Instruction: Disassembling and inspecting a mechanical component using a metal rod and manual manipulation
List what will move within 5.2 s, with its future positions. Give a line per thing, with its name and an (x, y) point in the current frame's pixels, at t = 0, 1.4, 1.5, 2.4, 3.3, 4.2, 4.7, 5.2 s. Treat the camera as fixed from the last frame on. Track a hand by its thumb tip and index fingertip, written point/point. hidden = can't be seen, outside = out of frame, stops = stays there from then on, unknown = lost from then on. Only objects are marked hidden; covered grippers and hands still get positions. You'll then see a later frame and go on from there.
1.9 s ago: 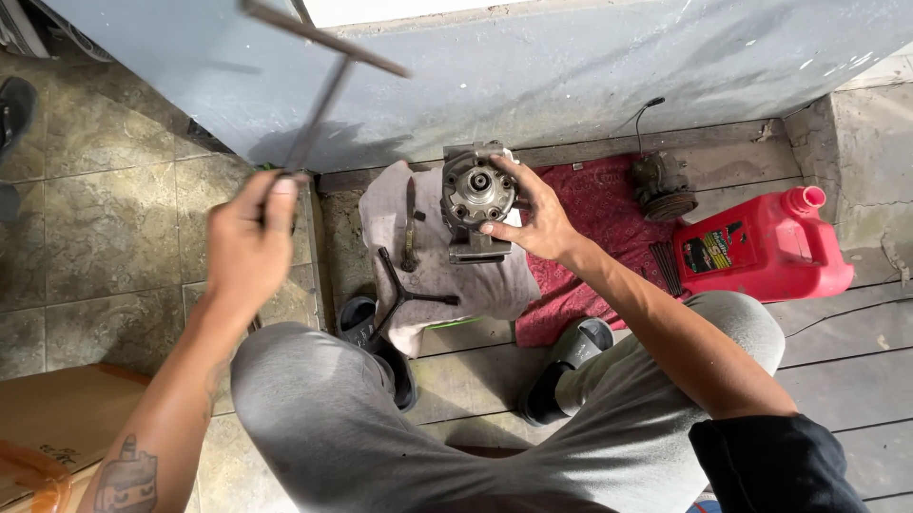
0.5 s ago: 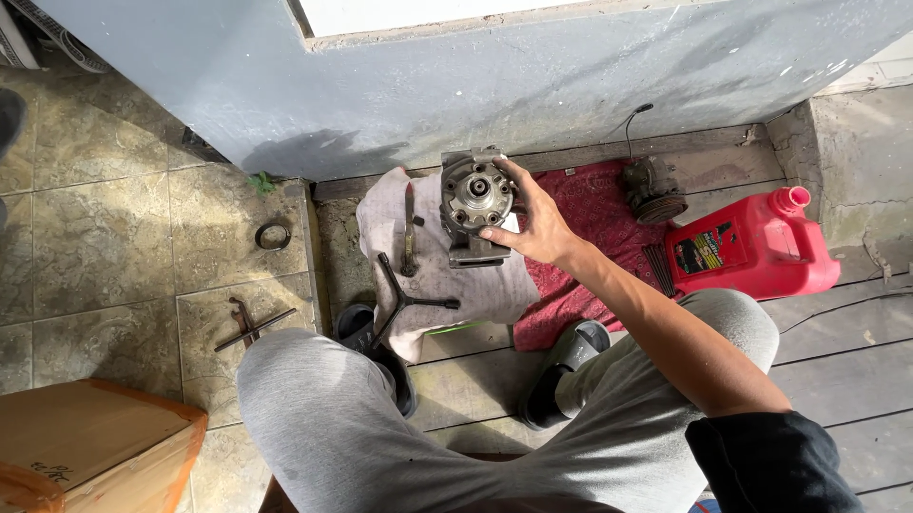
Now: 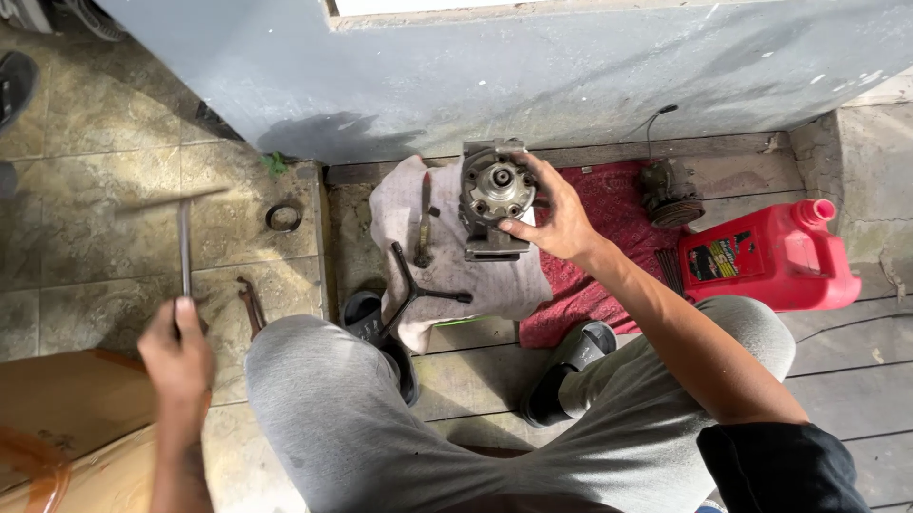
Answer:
T-handle socket wrench: (184, 242) (422, 177) (419, 180) (285, 294) stops
silver metal compressor body: (498, 197) (501, 197) (501, 198) (518, 201) (509, 208) (507, 201) (510, 200) (502, 199)
left hand: (188, 303)/(200, 308) (359, 233)/(367, 247) (351, 232)/(359, 248) (265, 334)/(261, 333) (284, 199)/(270, 195) (525, 207)/(499, 155) (558, 204)/(484, 159) (549, 203)/(482, 169)
right hand: (503, 224)/(519, 153) (497, 226)/(515, 155) (499, 227)/(516, 159) (517, 230)/(524, 156) (506, 238)/(513, 161) (497, 237)/(522, 159) (507, 230)/(533, 163) (515, 221)/(518, 187)

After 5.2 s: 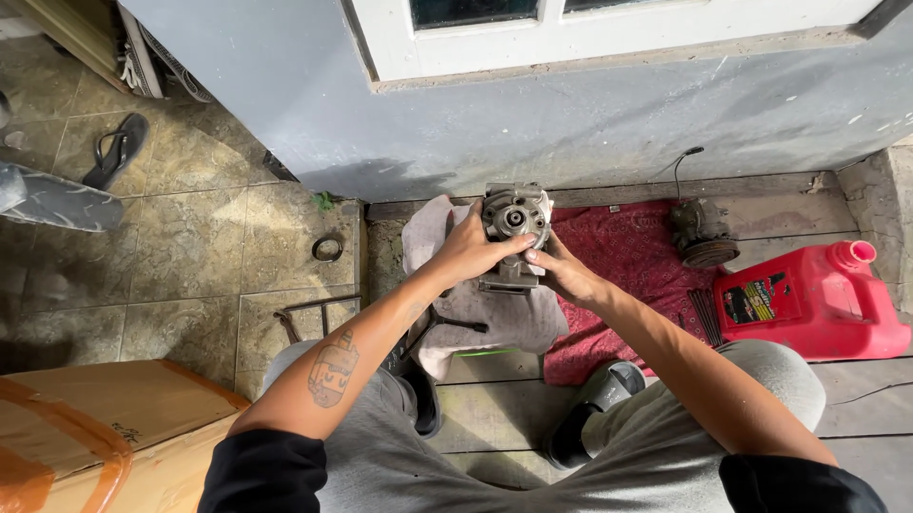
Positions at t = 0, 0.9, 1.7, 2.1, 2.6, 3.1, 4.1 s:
silver metal compressor body: (514, 231) (517, 235) (515, 244) (512, 244) (510, 243) (512, 241) (495, 244)
left hand: (549, 234)/(494, 203) (546, 240)/(492, 208) (544, 271)/(492, 209) (539, 271)/(492, 205) (535, 271)/(488, 208) (540, 271)/(490, 206) (498, 272)/(471, 203)
right hand: (527, 252)/(535, 221) (537, 203)/(514, 217) (534, 223)/(513, 233) (539, 205)/(513, 217) (516, 217)/(531, 221) (521, 222)/(520, 225) (547, 209)/(528, 230)

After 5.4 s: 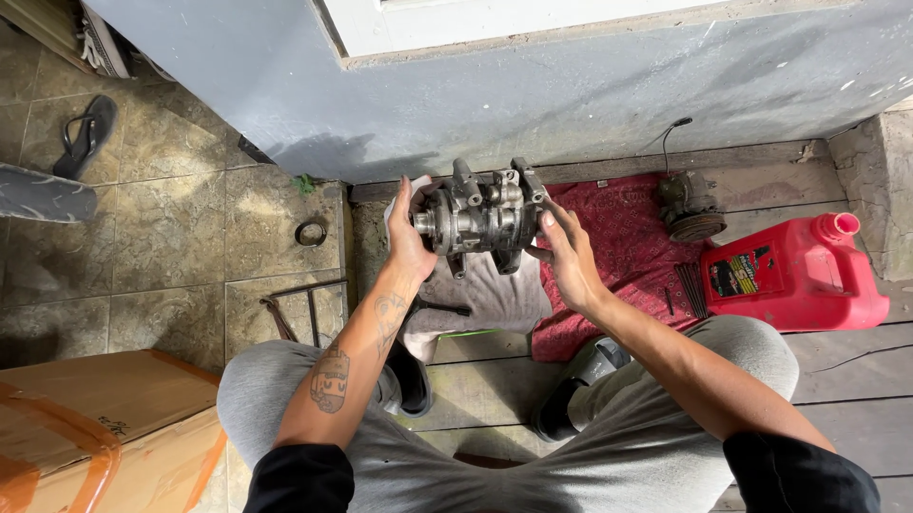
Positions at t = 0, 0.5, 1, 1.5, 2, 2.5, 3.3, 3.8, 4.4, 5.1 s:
silver metal compressor body: (481, 218) (501, 225) (494, 231) (487, 229) (489, 225) (481, 229) (476, 231) (481, 231) (482, 229) (485, 222)
left hand: (403, 178)/(432, 178) (505, 204)/(488, 172) (492, 213)/(474, 185) (483, 212)/(472, 181) (498, 221)/(462, 177) (482, 216)/(451, 183) (475, 242)/(477, 198) (481, 234)/(482, 184) (479, 233)/(488, 187) (483, 226)/(488, 183)
right hand: (542, 213)/(537, 195) (533, 210)/(513, 216) (518, 197)/(498, 220) (504, 193)/(500, 211) (515, 192)/(504, 213) (479, 239)/(495, 177) (474, 264)/(485, 190) (513, 253)/(512, 188) (663, 193)/(671, 179) (682, 280)/(689, 279)

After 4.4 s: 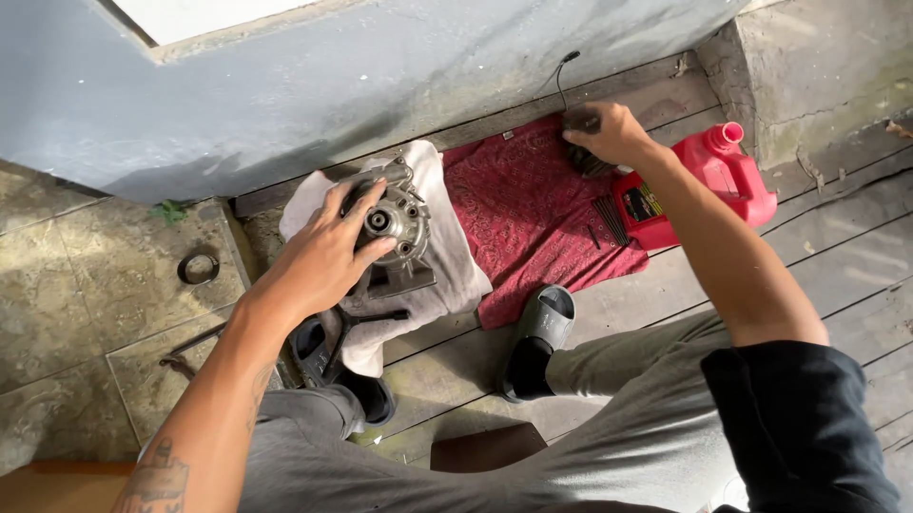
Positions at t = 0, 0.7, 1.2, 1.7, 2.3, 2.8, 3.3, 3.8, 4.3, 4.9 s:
silver metal compressor body: (388, 231) (390, 222) (391, 221) (389, 224) (387, 228) (387, 230) (389, 226) (386, 230) (370, 243) (367, 244)
left hand: (385, 237)/(381, 182) (388, 227)/(382, 176) (384, 234)/(377, 176) (382, 238)/(375, 179) (384, 238)/(375, 180) (385, 246)/(377, 186) (386, 243)/(378, 182) (380, 240)/(376, 180) (370, 252)/(365, 192) (365, 253)/(361, 193)
right hand: (565, 138)/(569, 122) (603, 214)/(608, 211) (608, 229)/(615, 226) (598, 226)/(612, 230) (595, 228)/(607, 229) (602, 226)/(614, 231) (595, 214)/(614, 221) (578, 187)/(578, 184) (544, 116)/(549, 107) (521, 98)/(523, 89)

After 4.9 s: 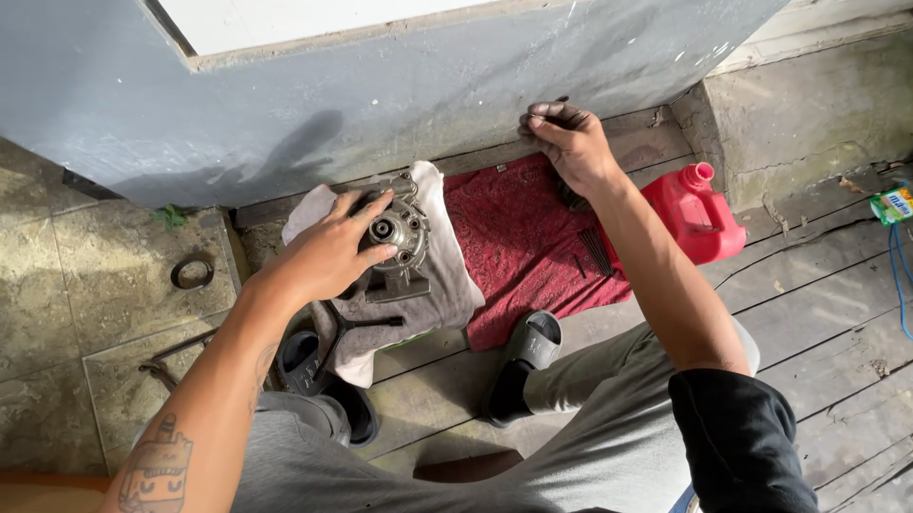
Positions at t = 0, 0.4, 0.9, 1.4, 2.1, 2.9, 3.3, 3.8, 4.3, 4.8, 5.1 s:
silver metal compressor body: (391, 239) (393, 239) (391, 242) (392, 243) (412, 237) (411, 233) (417, 231) (418, 227) (413, 221) (410, 226) (406, 225)
left hand: (390, 246)/(387, 192) (391, 251)/(393, 192) (372, 259)/(381, 195) (371, 265)/(382, 197) (414, 255)/(407, 191) (413, 244)/(404, 186) (417, 242)/(409, 184) (418, 237)/(405, 183) (411, 236)/(396, 184) stops
right hand: (534, 119)/(535, 111) (565, 113)/(564, 106) (543, 124)/(538, 116) (534, 128)/(529, 116) (547, 128)/(547, 124) (554, 126)/(544, 128) (599, 137)/(594, 128) (607, 202)/(607, 213) (596, 245)/(608, 244) (605, 244)/(605, 244) (563, 201)/(574, 200)

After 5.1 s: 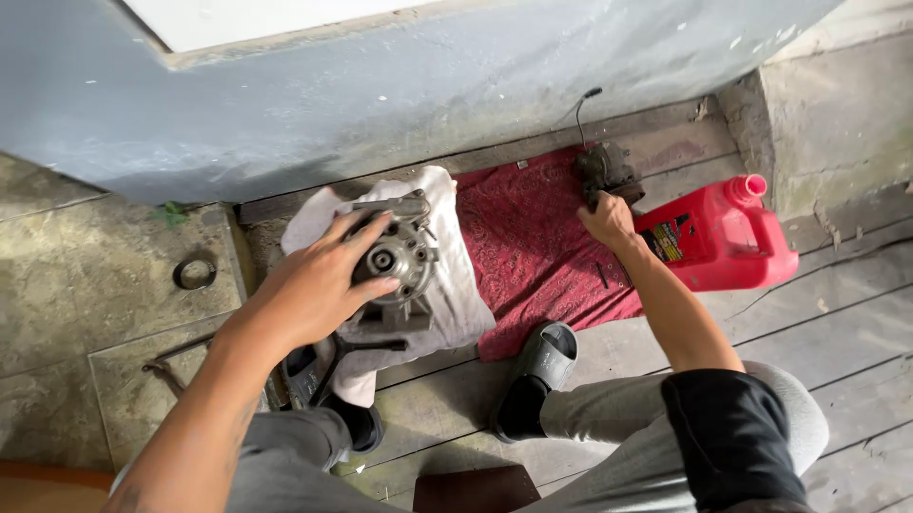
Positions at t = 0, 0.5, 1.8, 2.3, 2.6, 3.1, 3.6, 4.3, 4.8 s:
silver metal compressor body: (389, 265) (383, 280) (377, 293) (359, 300) (385, 285) (401, 278) (394, 281) stops
long metal bolt: (591, 204) (491, 213) (414, 271) (412, 278) (420, 274) (440, 270) (427, 279) stops
left hand: (391, 282)/(384, 211) (383, 295)/(378, 229) (388, 310)/(371, 232) (369, 325)/(347, 243) (400, 308)/(374, 237) (424, 280)/(393, 215) (418, 294)/(384, 220) (383, 329)/(367, 229) (408, 329)/(365, 211)
right hand: (586, 210)/(599, 208) (496, 180)/(501, 188) (409, 261)/(416, 261) (404, 260)/(410, 257) (409, 254)/(415, 252) (429, 241)/(431, 243) (413, 259)/(416, 256) (415, 269)/(416, 266) (415, 269)/(416, 264)

